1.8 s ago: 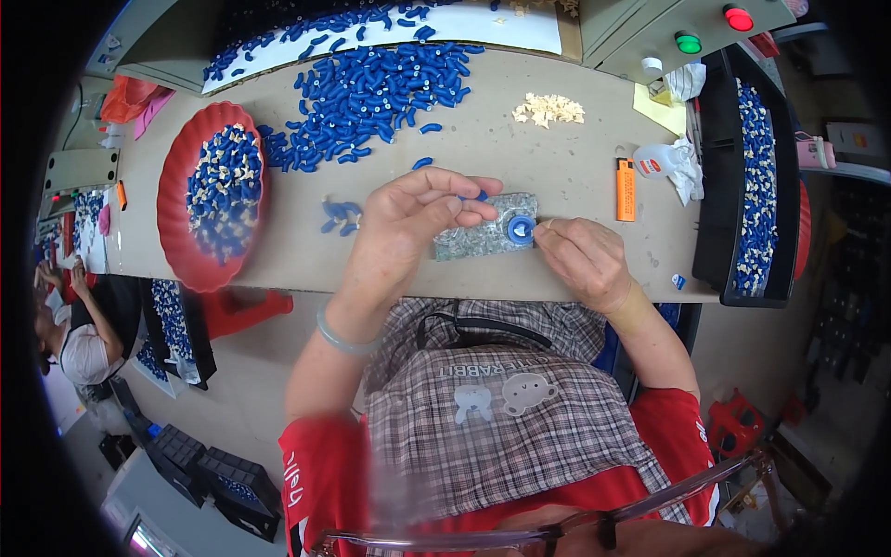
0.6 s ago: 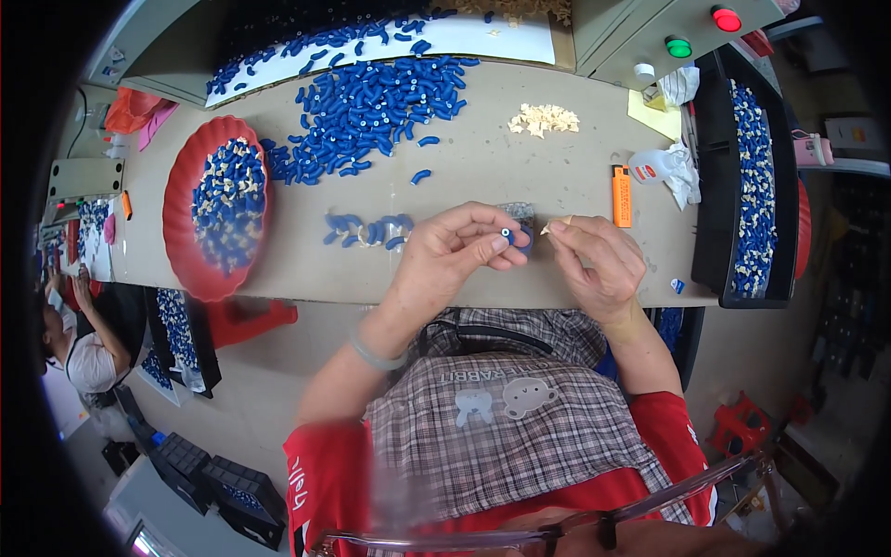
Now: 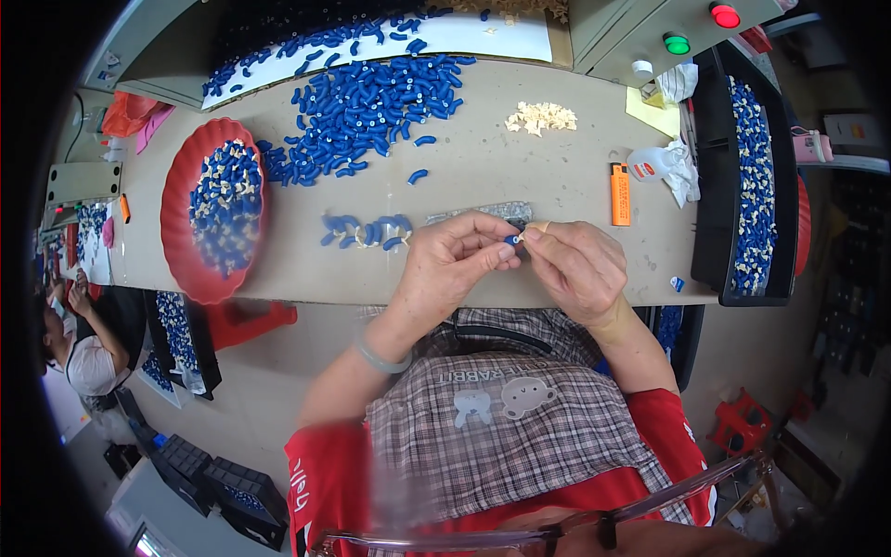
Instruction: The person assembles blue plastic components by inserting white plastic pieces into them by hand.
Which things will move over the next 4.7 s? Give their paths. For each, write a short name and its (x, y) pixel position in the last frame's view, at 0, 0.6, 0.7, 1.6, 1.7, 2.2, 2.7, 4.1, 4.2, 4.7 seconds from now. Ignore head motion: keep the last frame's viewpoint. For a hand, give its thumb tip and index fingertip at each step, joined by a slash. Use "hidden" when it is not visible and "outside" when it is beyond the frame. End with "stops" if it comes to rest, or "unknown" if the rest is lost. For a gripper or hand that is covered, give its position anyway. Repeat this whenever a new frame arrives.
blue curved plastic piece: (511, 241) (511, 242) (513, 242) hidden hidden hidden hidden (352, 201) stops
blue curved plastic piece: (418, 175) (418, 175) (418, 175) (418, 175) (418, 175) (418, 175) (421, 174) hidden hidden (471, 225)
small white plastic insert: (521, 238) hidden hidden hidden hidden hidden hidden (362, 194) stops
small white plastic insert: hidden hidden hidden hidden hidden hidden hidden (498, 223) (506, 226) (531, 239)
left hand: (508, 247)/(513, 231) (509, 249)/(511, 238) (511, 250)/(514, 239) (347, 225)/(354, 209) (349, 221)/(356, 206) (405, 178)/(412, 161) (412, 180)/(418, 165) (492, 224)/(500, 224) (494, 228)/(502, 227) (472, 220)/(481, 213)
right hand: (526, 242)/(530, 228) (526, 250)/(528, 237) (526, 250)/(529, 237) (526, 134)/(526, 129) (528, 140)/(528, 138) (531, 160)/(532, 152) (533, 158)/(533, 150) (513, 230)/(512, 214) (517, 232)/(518, 219) (542, 247)/(541, 237)

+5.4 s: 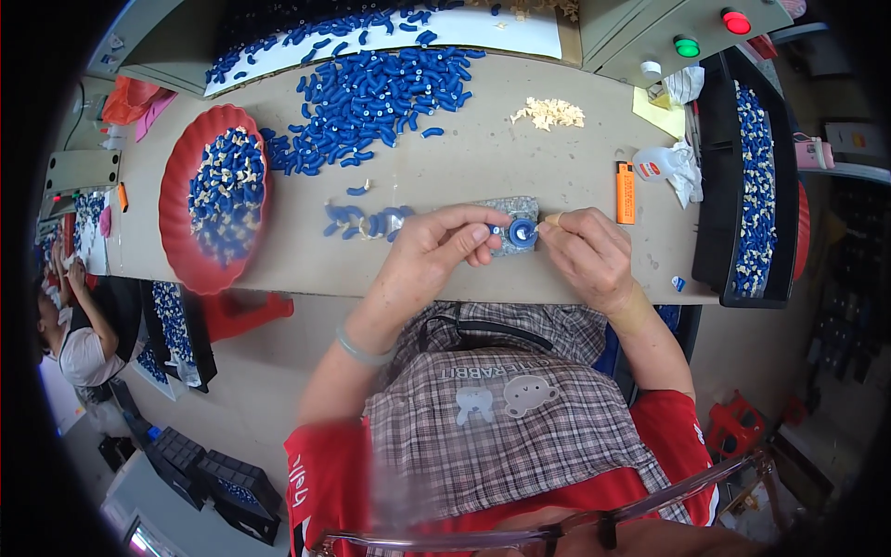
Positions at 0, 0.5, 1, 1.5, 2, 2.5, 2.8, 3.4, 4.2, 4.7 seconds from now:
blue curved plastic piece: (497, 231) (491, 226) (510, 236) (512, 242) (513, 243) (439, 210) (440, 208) (460, 227) (466, 237) (469, 243)
small white plastic insert: (536, 230) (527, 235) (541, 228) (522, 240) (484, 224) (447, 208) (436, 200) (472, 221) (485, 250) (479, 240)
left hand: (487, 226)/(506, 220) (491, 230)/(503, 219) (508, 242)/(515, 227) (511, 249)/(518, 233) (512, 248)/(519, 235) (443, 215)/(448, 198) (438, 210)/(448, 192) (464, 227)/(455, 214) (474, 244)/(473, 243) (469, 240)/(463, 231)
right hand: (549, 243)/(548, 226) (550, 252)/(542, 238) (549, 230)/(555, 223) (531, 247)/(536, 234) (527, 250)/(530, 239) (546, 168)/(543, 158) (534, 122)/(524, 114) (494, 214)/(488, 204) (491, 248)/(497, 251) (488, 240)/(487, 243)

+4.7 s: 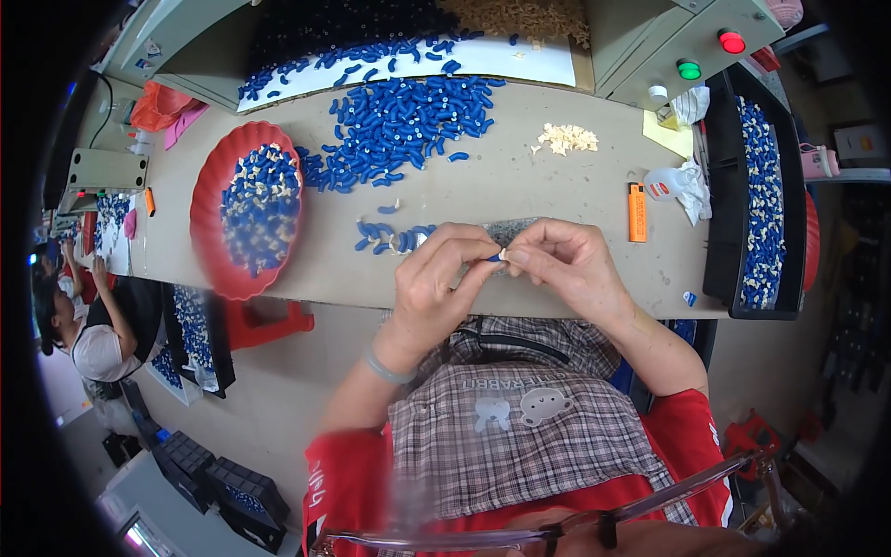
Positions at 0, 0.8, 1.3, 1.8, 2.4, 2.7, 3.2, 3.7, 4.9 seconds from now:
blue curved plastic piece: (494, 258) (469, 235) (410, 231) (408, 224) (406, 216) stops
blue curved plastic piece: (458, 156) (458, 156) (458, 156) (467, 153) hidden hidden hidden (504, 236) (531, 250)
small white plastic insert: (503, 255) (467, 228) (423, 226) (420, 219) (417, 210) stops
small white plastic insert: hidden hidden hidden (557, 194) (540, 226) (534, 234) (552, 244) (553, 254) (562, 244)
left hand: (493, 257)/(488, 248) (465, 241)/(468, 218) (423, 232)/(420, 223) (448, 168)/(460, 151) (535, 231)/(537, 231) (530, 239)/(534, 240) (519, 236)/(526, 238) (497, 233)/(508, 219) (522, 255)/(535, 241)
right hand: (510, 256)/(510, 260) (546, 154)/(541, 144) (555, 164)/(556, 159) (560, 198)/(550, 186) (556, 234)/(549, 211) (546, 242)/(544, 223) (560, 245)/(563, 237) (562, 260)/(562, 254) (566, 247)/(573, 239)

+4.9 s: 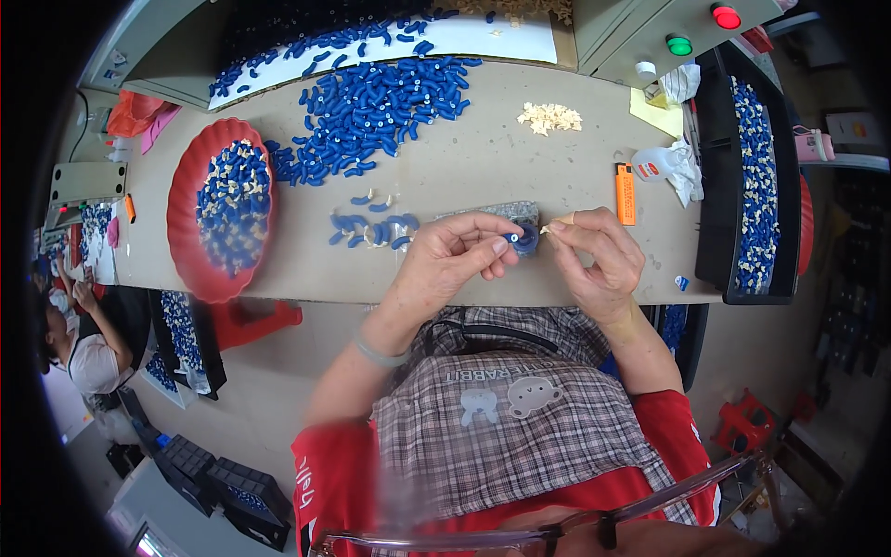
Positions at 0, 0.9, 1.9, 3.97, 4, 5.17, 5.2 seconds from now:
small white plastic insert: (544, 230) (522, 243) (506, 243) hidden hidden hidden hidden
left hand: (503, 243)/(516, 228) (516, 252)/(513, 243) (494, 246)/(494, 239) (458, 109)/(462, 102) (459, 109)/(464, 102) (521, 265)/(527, 262) (521, 265)/(529, 262)
right hand: (549, 233)/(556, 225) (530, 249)/(533, 238) (522, 252)/(519, 236) (559, 212)/(558, 206) (560, 213)/(560, 206) (541, 265)/(536, 253) (542, 264)/(538, 253)

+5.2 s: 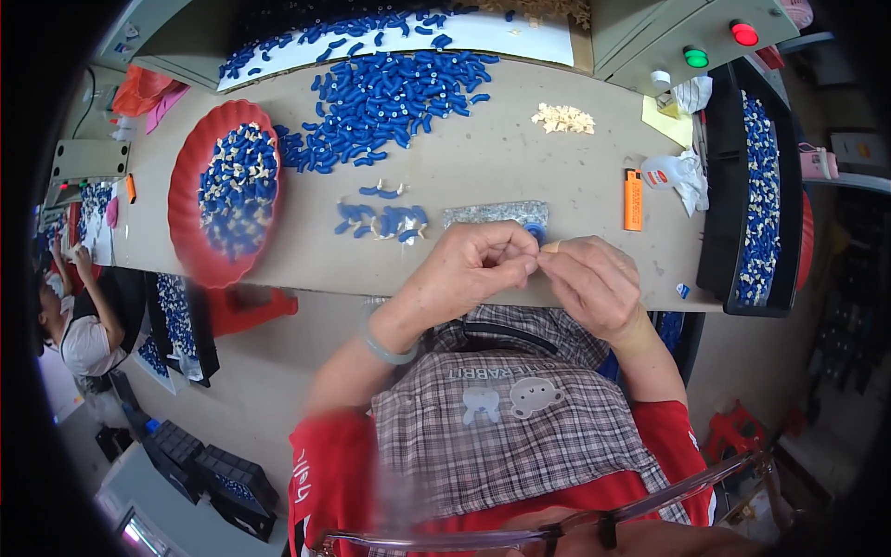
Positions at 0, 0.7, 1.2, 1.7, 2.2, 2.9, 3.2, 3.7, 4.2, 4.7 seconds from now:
blue curved plastic piece: hidden (498, 239) (511, 243) (520, 247) (521, 246) hidden hidden hidden hidden hidden
left hand: (529, 264)/(537, 262) (496, 249)/(510, 227) (511, 251)/(519, 235) (517, 254)/(521, 241) (517, 252)/(519, 240) (350, 228)/(355, 214) (343, 222)/(347, 203) (347, 187)/(356, 168) (475, 101)/(482, 93) (480, 104)/(493, 88)
right hand: (550, 265)/(547, 252) (551, 246)/(555, 242) (557, 240)/(559, 236) (537, 248)/(540, 242) (533, 254)/(537, 243) (563, 132)/(561, 117) (573, 136)/(559, 127) (552, 162)/(557, 154) (575, 168)/(570, 162) (564, 178)/(570, 171)

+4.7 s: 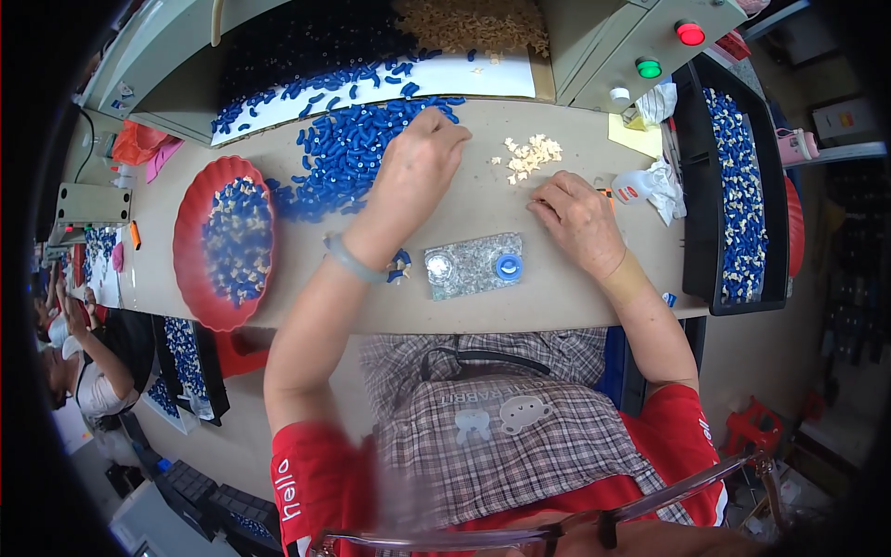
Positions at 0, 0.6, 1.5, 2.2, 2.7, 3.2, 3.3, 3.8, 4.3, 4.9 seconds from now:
blue curved plastic piece: hidden (457, 245) (459, 265) (468, 277) (470, 275) (472, 276) (474, 277) (479, 276) (492, 277) (490, 284)
small white plastic insert: hidden hidden hidden hidden (546, 198) (551, 193) (546, 201) (529, 256) (508, 278) (509, 288)
left hand: (450, 146)/(460, 129) (444, 238)/(450, 230) (449, 262)/(465, 253) (457, 274)/(469, 263) (459, 274)/(475, 259) (459, 274)/(475, 263) (462, 275)/(478, 265) (475, 277)/(487, 266) (501, 283)/(496, 270) (504, 291)/(498, 281)
right hand: (538, 206)/(543, 199) (543, 205)/(540, 196) (546, 206)/(539, 197) (547, 203)/(547, 196) (552, 205)/(552, 192) (556, 196)/(556, 187) (555, 203)/(554, 193) (538, 258)/(535, 248) (522, 279)/(521, 272) (519, 289)/(520, 281)

